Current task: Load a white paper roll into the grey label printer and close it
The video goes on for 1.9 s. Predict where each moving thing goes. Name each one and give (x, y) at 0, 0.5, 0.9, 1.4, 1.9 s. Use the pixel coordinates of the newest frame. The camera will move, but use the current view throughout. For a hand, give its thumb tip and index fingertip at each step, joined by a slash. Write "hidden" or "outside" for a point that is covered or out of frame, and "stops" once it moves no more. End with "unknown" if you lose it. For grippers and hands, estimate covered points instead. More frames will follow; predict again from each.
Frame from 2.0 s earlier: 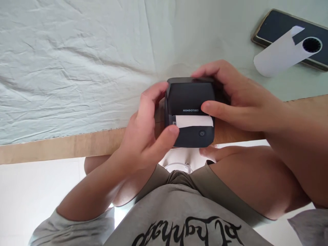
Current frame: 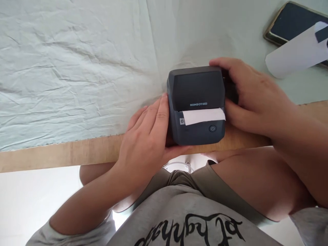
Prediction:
left hand: (196, 144)/(180, 93) (191, 139)/(183, 96) (192, 141)/(180, 99) (160, 118)/(144, 136) (156, 122)/(149, 142)
right hand: (216, 100)/(198, 70) (219, 101)/(195, 78) (216, 100)/(193, 78) (217, 99)/(207, 67) (227, 45)/(215, 36)

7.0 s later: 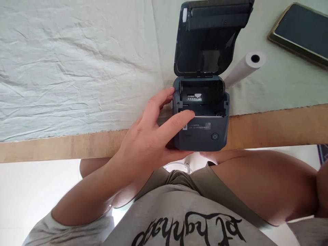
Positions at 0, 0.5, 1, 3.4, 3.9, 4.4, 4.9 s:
left hand: (190, 140)/(197, 120) (187, 147)/(196, 115) (184, 147)/(197, 118) (192, 135)/(195, 107) (195, 141)/(187, 94) (193, 148)/(184, 94) (195, 146)/(185, 96)

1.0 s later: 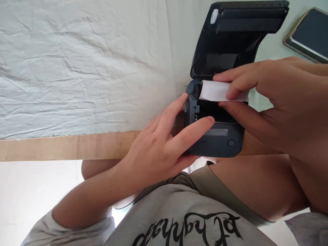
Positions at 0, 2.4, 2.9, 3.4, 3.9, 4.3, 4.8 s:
left hand: (194, 150)/(214, 122) (207, 140)/(211, 110) (207, 145)/(203, 97) (203, 151)/(198, 97) (205, 150)/(200, 99) (200, 149)/(198, 104) (201, 150)/(198, 101)

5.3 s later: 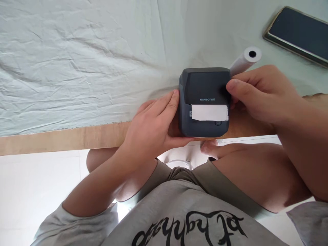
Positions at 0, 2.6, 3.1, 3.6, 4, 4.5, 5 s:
white paper roll with narrow core: (245, 61) (245, 61) (245, 61) (245, 61) (242, 75) (243, 76) (224, 67)
left hand: (199, 139)/(188, 91) (195, 130)/(189, 90) (196, 132)/(189, 91) (193, 131)/(189, 89) (194, 132)/(189, 91) (190, 131)/(191, 89) (190, 133)/(189, 91)

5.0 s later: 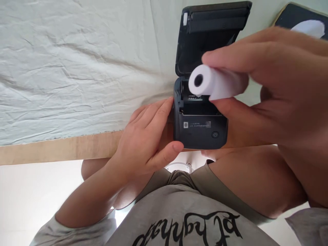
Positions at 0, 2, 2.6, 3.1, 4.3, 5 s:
white paper roll with narrow core: (218, 81) hidden hidden hidden (205, 103) (201, 97)
left hand: (184, 149)/(184, 99) (190, 123)/(186, 92) (201, 138)/(193, 99) (200, 148)/(180, 93) (197, 145)/(175, 92) (197, 146)/(177, 96)

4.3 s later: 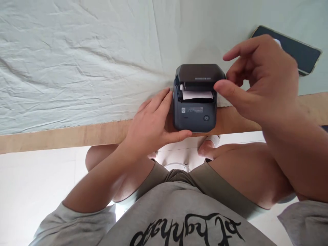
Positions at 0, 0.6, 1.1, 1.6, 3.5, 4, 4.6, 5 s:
white paper roll with narrow core: (197, 94) (195, 93) (218, 83) (267, 63) (228, 72) stops
white paper roll with wide core: (277, 43) (277, 43) (277, 43) (277, 43) hidden hidden (213, 82) (200, 85)
right hand: (206, 83)/(214, 64) (198, 91)/(196, 80) unknown

